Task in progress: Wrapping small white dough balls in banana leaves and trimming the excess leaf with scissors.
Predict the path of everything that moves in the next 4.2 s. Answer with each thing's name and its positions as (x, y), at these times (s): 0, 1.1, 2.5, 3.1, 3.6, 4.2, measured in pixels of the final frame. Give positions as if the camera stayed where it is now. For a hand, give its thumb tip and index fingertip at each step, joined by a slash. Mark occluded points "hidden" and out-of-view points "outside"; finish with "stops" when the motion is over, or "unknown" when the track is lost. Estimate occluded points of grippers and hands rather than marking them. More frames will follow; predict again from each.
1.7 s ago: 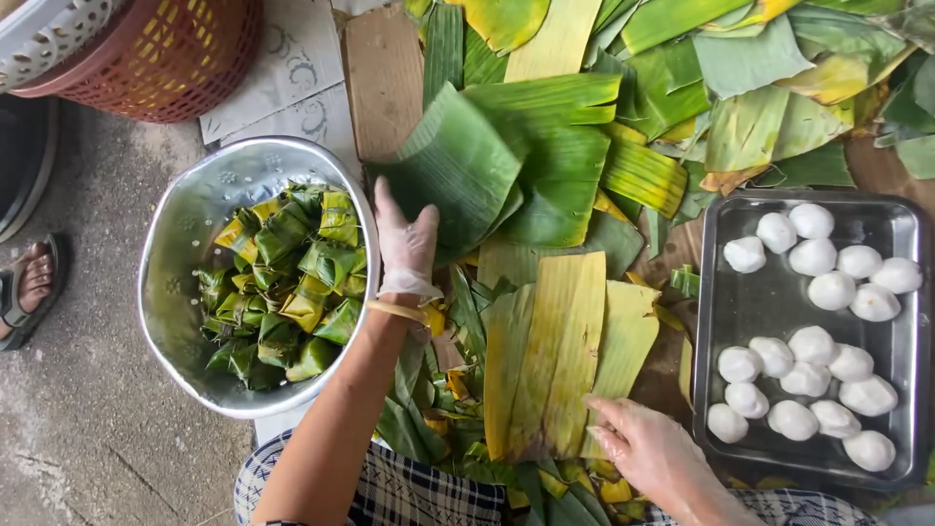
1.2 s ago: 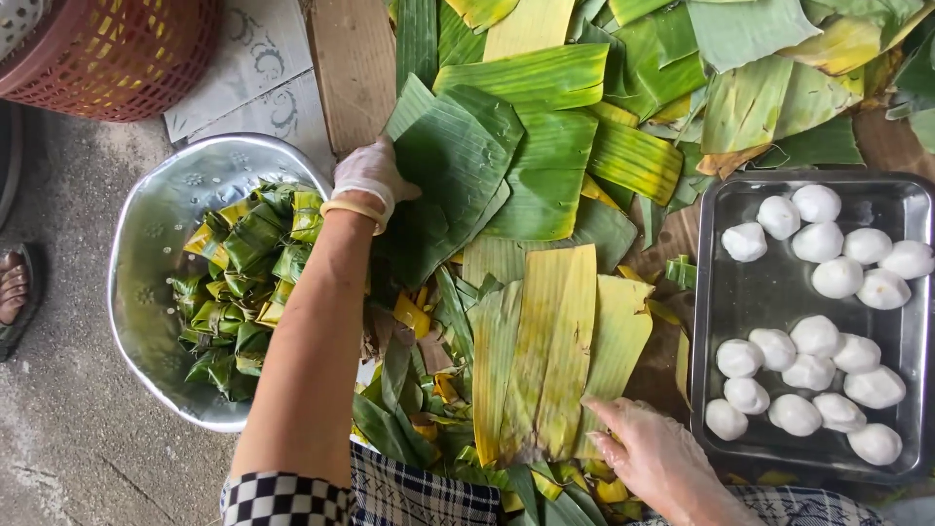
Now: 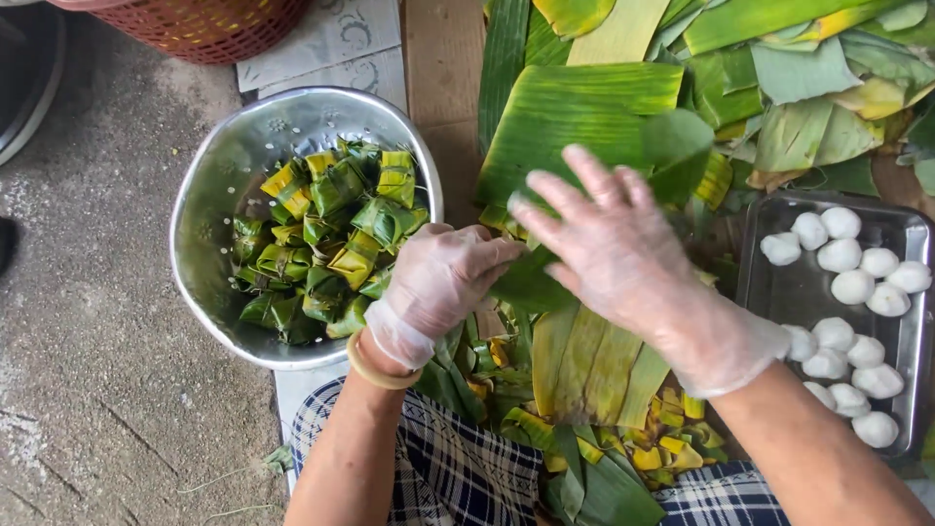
green banana leaf wrapper: (538, 275) (765, 135) hidden (622, 257) (576, 245) (612, 327)
pale green square leaf piece: hidden hidden (490, 137) (619, 170) stops
left hand: (501, 262)/(517, 249) (385, 188)/(383, 184) (413, 179)/(415, 172) (486, 238)/(488, 194) (517, 253)/(541, 237) (586, 342)/(579, 329)
right hand: (565, 253)/(538, 206) (857, 73)/(860, 71) unknown

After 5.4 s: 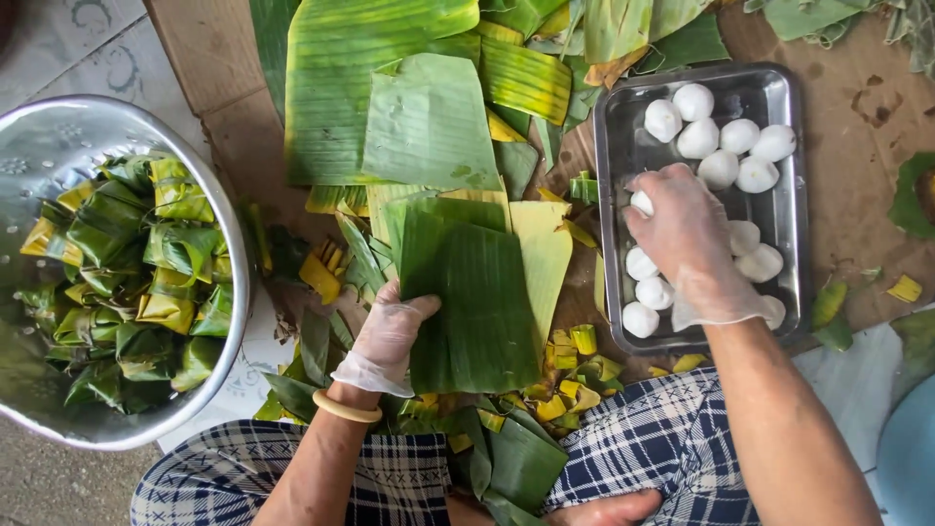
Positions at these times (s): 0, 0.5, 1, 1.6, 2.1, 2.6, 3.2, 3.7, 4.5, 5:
green banana leaf wrapper: (467, 300) (461, 292) (466, 289) (471, 309) (475, 304) (459, 300) (444, 311) (509, 303) (534, 251) (504, 274)
white dough ball: (641, 203) (631, 194) (676, 198) (462, 294) (477, 289) hidden hidden hidden hidden hidden
left hand: (433, 304)/(440, 280) (430, 298)/(433, 279) (435, 292)/(439, 274) (456, 300)/(450, 284) (400, 276)/(449, 259) (476, 304)/(454, 260) (434, 289)/(436, 269) (454, 308)/(446, 284) (500, 343)/(495, 290) (501, 341)/(464, 264)
right hand: (636, 212)/(632, 182) (636, 214)/(615, 180) (650, 208)/(652, 195) (505, 314)/(554, 228) (489, 313)/(489, 282) (468, 335)/(464, 284) (498, 336)/(474, 288) (510, 304)/(491, 265) (489, 300)/(489, 281) (485, 337)/(477, 319)

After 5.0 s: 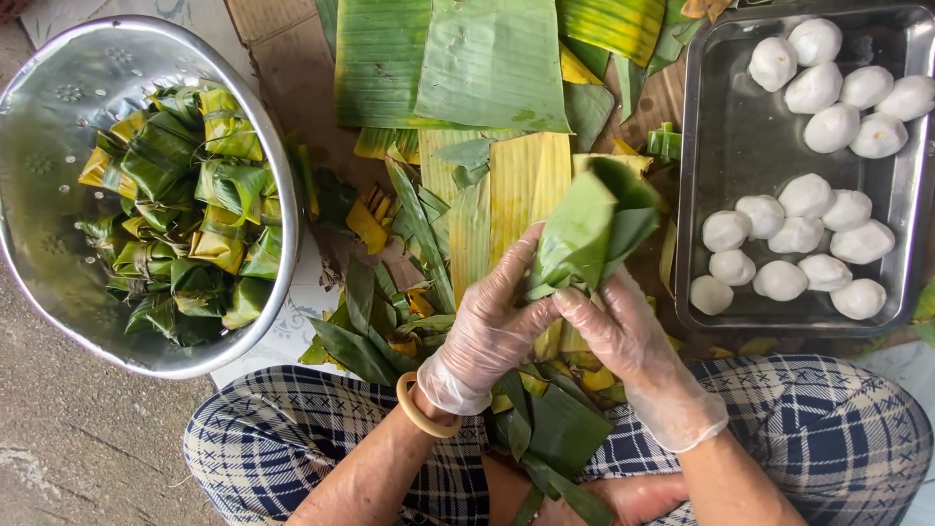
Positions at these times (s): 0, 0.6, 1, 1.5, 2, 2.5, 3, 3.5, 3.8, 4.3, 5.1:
green banana leaf wrapper: (587, 234) (523, 307) (573, 263) (535, 268) (534, 266) (536, 247) (494, 242) (469, 235) hidden hidden hidden
yellow banana leaf wrapper: (529, 190) (529, 190) (529, 190) (529, 190) (529, 190) (532, 245) (500, 236) (472, 238) (467, 243) (456, 225) (479, 218)
left hand: (575, 308)/(541, 219) (549, 317)/(538, 266) (549, 300)/(548, 245) (538, 297)/(535, 232) (501, 261)/(471, 214) (492, 255)/(491, 254) (507, 247)/(487, 250) (497, 263)/(469, 248) (500, 252)/(478, 239) (488, 250)/(474, 228) (514, 254)/(495, 238)
right hand: (560, 303)/(547, 281) (534, 342)/(530, 268) (576, 295)/(576, 247) (541, 336)/(549, 245) (541, 283)/(564, 242) (541, 270)/(564, 232) (504, 285)/(496, 248) (500, 316)/(514, 296) (496, 303)/(515, 265) (494, 327)/(501, 252) (499, 310)/(517, 267)

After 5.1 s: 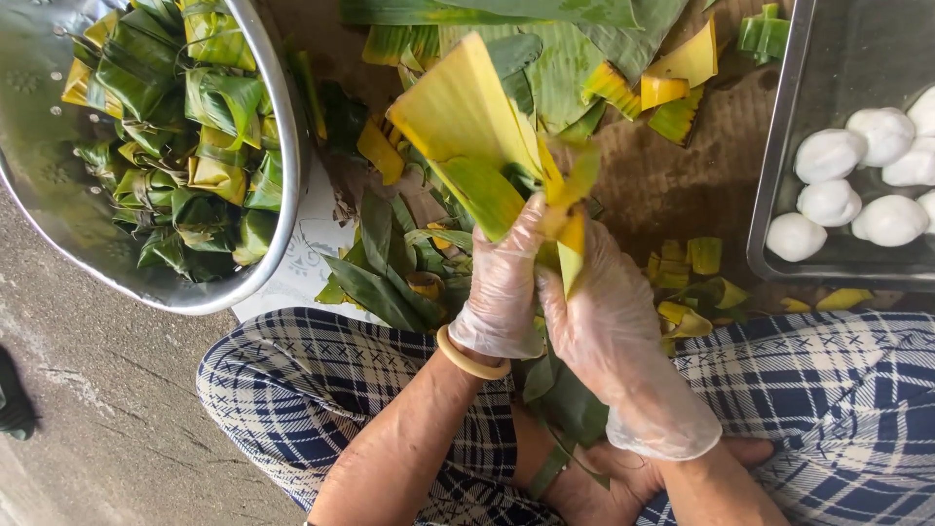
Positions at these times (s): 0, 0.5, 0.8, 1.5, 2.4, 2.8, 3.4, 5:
yellow banana leaf wrapper: (497, 168) (505, 170) (513, 169) (477, 182) (441, 196) (452, 192) (468, 189) outside
left hand: (555, 204)/(530, 182) (520, 211)/(550, 184) (549, 230)/(539, 171) (541, 213)/(527, 180) (474, 181)/(467, 183) (504, 190)/(482, 187) (519, 213)/(546, 212) (638, 520)/(653, 507)
right hand: (535, 271)/(558, 218) (541, 284)/(578, 185) (558, 273)/(569, 194) (555, 278)/(554, 203) (544, 253)/(553, 243) (550, 270)/(559, 258) (551, 284)/(555, 253) (890, 485)/(933, 464)

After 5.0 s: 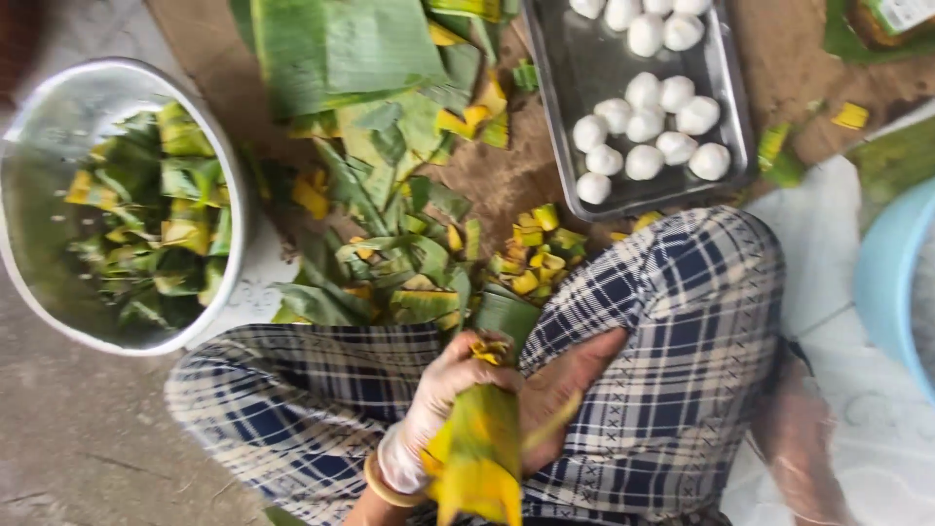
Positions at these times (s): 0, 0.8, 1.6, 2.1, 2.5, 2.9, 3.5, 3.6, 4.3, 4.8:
yellow banana leaf wrapper: (479, 438) (454, 481) (478, 371) (427, 402) (423, 435) (422, 431) (402, 368) (417, 374) (327, 352) (292, 348)
black-handled scissors: hidden (591, 426) (484, 328) (484, 328) (484, 328) (484, 328) (484, 328) (484, 328) (514, 320) (519, 313)
left hand: (503, 391)/(509, 376) (462, 462)/(465, 437) (466, 440)/(468, 396) (435, 435)/(419, 405) (427, 450)/(438, 432) (399, 410)/(432, 342) (353, 367)/(395, 323) (376, 392)/(402, 334) (313, 384)/(303, 349) (270, 387)/(263, 349)
right hand: (759, 386)/(782, 361) (650, 479)/(624, 427) (531, 307)/(528, 282) (460, 384)/(415, 362) (469, 414)/(418, 381) (457, 379)/(430, 362) (412, 407)/(399, 338) (436, 406)/(419, 348) (515, 356)/(521, 299) (551, 363)/(547, 305)

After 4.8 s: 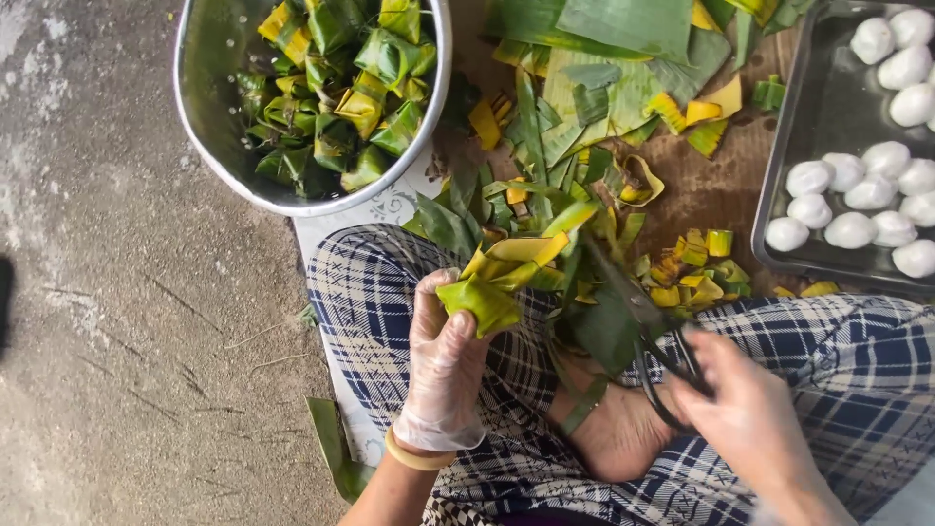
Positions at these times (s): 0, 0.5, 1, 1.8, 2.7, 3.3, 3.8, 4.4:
yellow banana leaf wrapper: (494, 292) (546, 324) (569, 363) (621, 351) (769, 263) (744, 251) (759, 258) (748, 259)
black-handled scissors: (650, 333) (646, 411) (613, 361) (605, 363) stops
dark green leaf scrap: (602, 324) (602, 324) (602, 324) (602, 324) (602, 324) (647, 314) (540, 238) (572, 214)
left hand: (469, 325)/(454, 281) (536, 353)/(522, 304) (566, 386)/(561, 335) (604, 395)/(627, 312) (533, 219)/(538, 226) (641, 297)/(646, 283) (500, 238)/(499, 160) (640, 232)/(681, 185)
right hand: (678, 396)/(692, 337) (634, 466)/(642, 408) (633, 415)/(653, 369) (629, 373)/(624, 328) (819, 280)/(796, 233) (768, 271)/(770, 232) (787, 271)/(789, 233) (757, 273)/(763, 232)

